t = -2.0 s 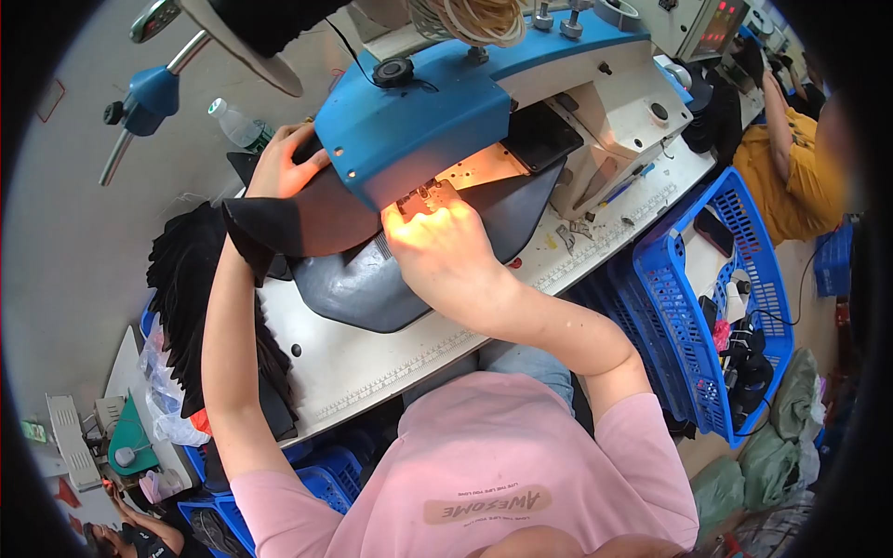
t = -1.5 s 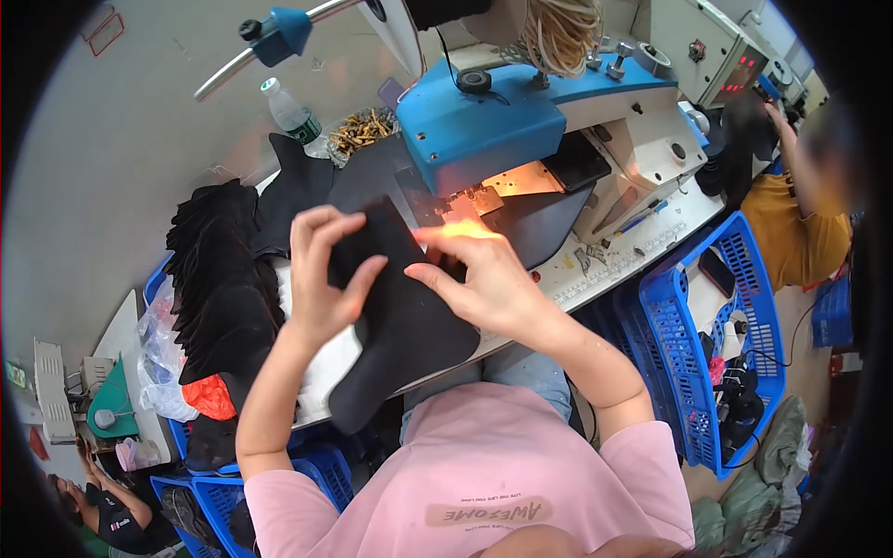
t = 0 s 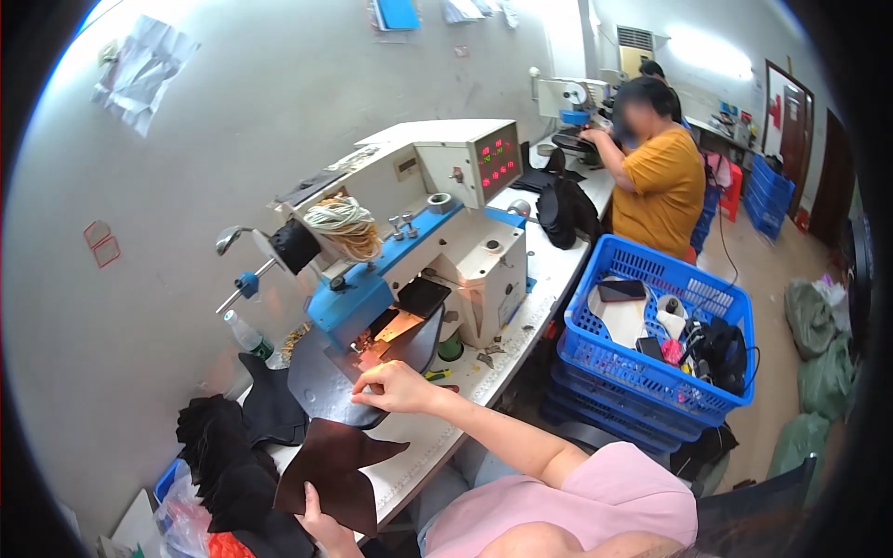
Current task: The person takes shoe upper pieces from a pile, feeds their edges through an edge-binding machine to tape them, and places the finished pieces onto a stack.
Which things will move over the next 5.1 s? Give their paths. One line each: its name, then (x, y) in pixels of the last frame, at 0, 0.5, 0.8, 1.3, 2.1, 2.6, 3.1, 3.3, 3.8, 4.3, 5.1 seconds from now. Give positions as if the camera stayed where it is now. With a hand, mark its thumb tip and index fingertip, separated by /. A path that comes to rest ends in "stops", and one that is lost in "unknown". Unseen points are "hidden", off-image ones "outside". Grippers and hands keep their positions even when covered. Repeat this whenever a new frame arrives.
black shoe upper piece with brown underside: (335, 469) (311, 499) (281, 514) outside (260, 554) (267, 532) (262, 527) (254, 525) stops
left hand: (304, 483)/(295, 468) (287, 516)/(279, 501) (265, 539)/(250, 525) outside (234, 549)/(243, 554) (251, 525)/(230, 537) (238, 516)/(227, 535) (242, 515)/(228, 537) (289, 433)/(283, 414) (284, 423)/(284, 420) (234, 410)/(241, 405)
right hand: (355, 406)/(359, 395) (385, 401)/(351, 397) (385, 397)/(349, 395) (388, 406)/(351, 395) stops

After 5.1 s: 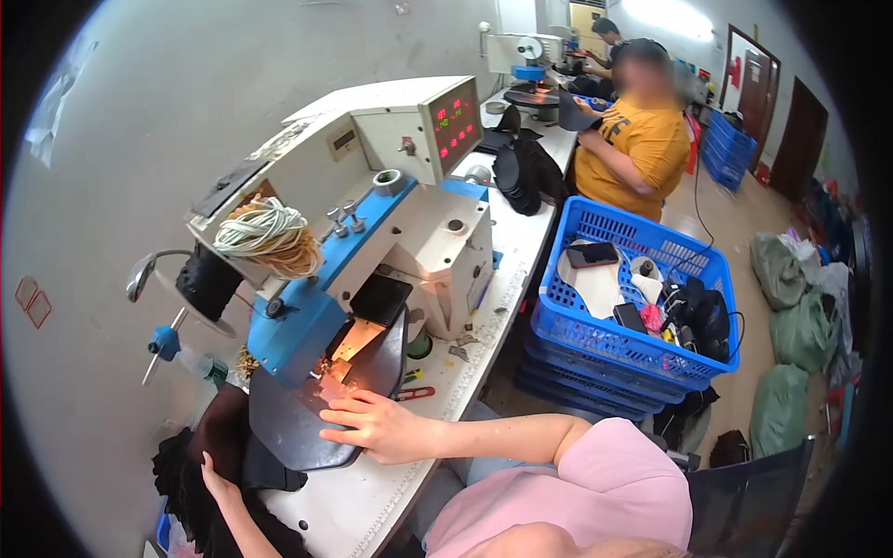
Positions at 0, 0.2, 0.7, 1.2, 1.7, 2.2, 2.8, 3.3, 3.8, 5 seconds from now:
black shoe upper piece with brown underside: (223, 432) (221, 430) (187, 459) (290, 442) (303, 444) (310, 450) (313, 438) (304, 444) (303, 457) (303, 436)
left hand: (203, 449)/(209, 441) (202, 450)/(210, 438) (168, 468)/(169, 460) (369, 490)/(344, 464) (378, 473)/(364, 463) (374, 468)/(343, 441) (398, 466)/(371, 436) (350, 446)/(325, 421) (348, 430)/(329, 402) (339, 397)/(323, 380)
right hand: (363, 440)/(327, 432) (364, 440)/(328, 433) (363, 442)/(327, 432) (339, 459)/(327, 435) (374, 446)/(360, 434) (388, 450)/(369, 437) (355, 418)/(344, 398) (369, 416)/(351, 391) (351, 407)/(344, 388) (338, 376)/(331, 366)

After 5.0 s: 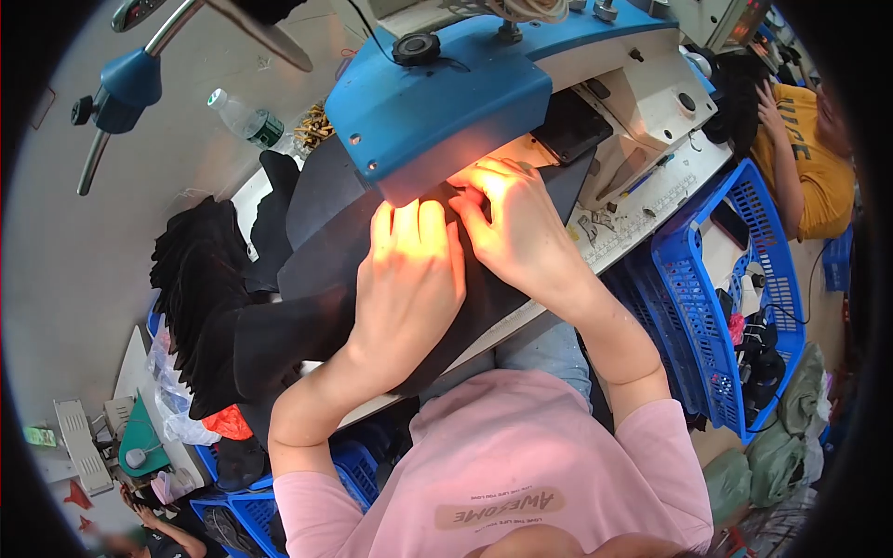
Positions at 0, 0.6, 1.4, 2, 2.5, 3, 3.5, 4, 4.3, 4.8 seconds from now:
black shoe upper piece with brown underside: (370, 286) (336, 239) (293, 225) (420, 349) (455, 339) (458, 328) (455, 333) (450, 322) (440, 312) (433, 309)
left hand: (448, 236)/(434, 199) (430, 225)/(406, 166) (386, 207)/(325, 154) (377, 390)/(371, 329) (435, 307)/(415, 248) (432, 303)/(413, 242) (431, 301)/(412, 244) (436, 301)/(413, 239) (444, 296)/(414, 233) (447, 287)/(421, 225)
right hand: (462, 203)/(455, 181) (467, 210)/(453, 189) (458, 228)/(439, 203) (446, 273)/(449, 237) (453, 260)/(454, 205) (454, 251)/(457, 207) (453, 250)/(456, 206) (452, 246)/(456, 205) (456, 243)/(456, 200) (465, 228)/(457, 198)

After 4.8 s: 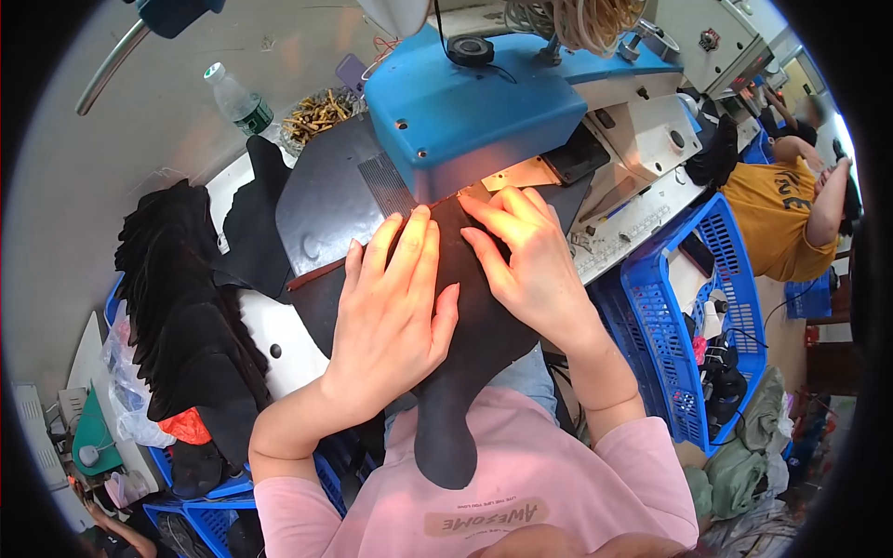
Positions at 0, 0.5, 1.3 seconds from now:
black shoe upper piece with brown underside: (433, 314) (430, 308) (396, 272)
left hand: (449, 292)/(429, 227) (438, 277)/(427, 214) (407, 211)/(406, 170)
right hand: (471, 235)/(466, 204) (467, 221)/(456, 191) (479, 259)/(475, 225)

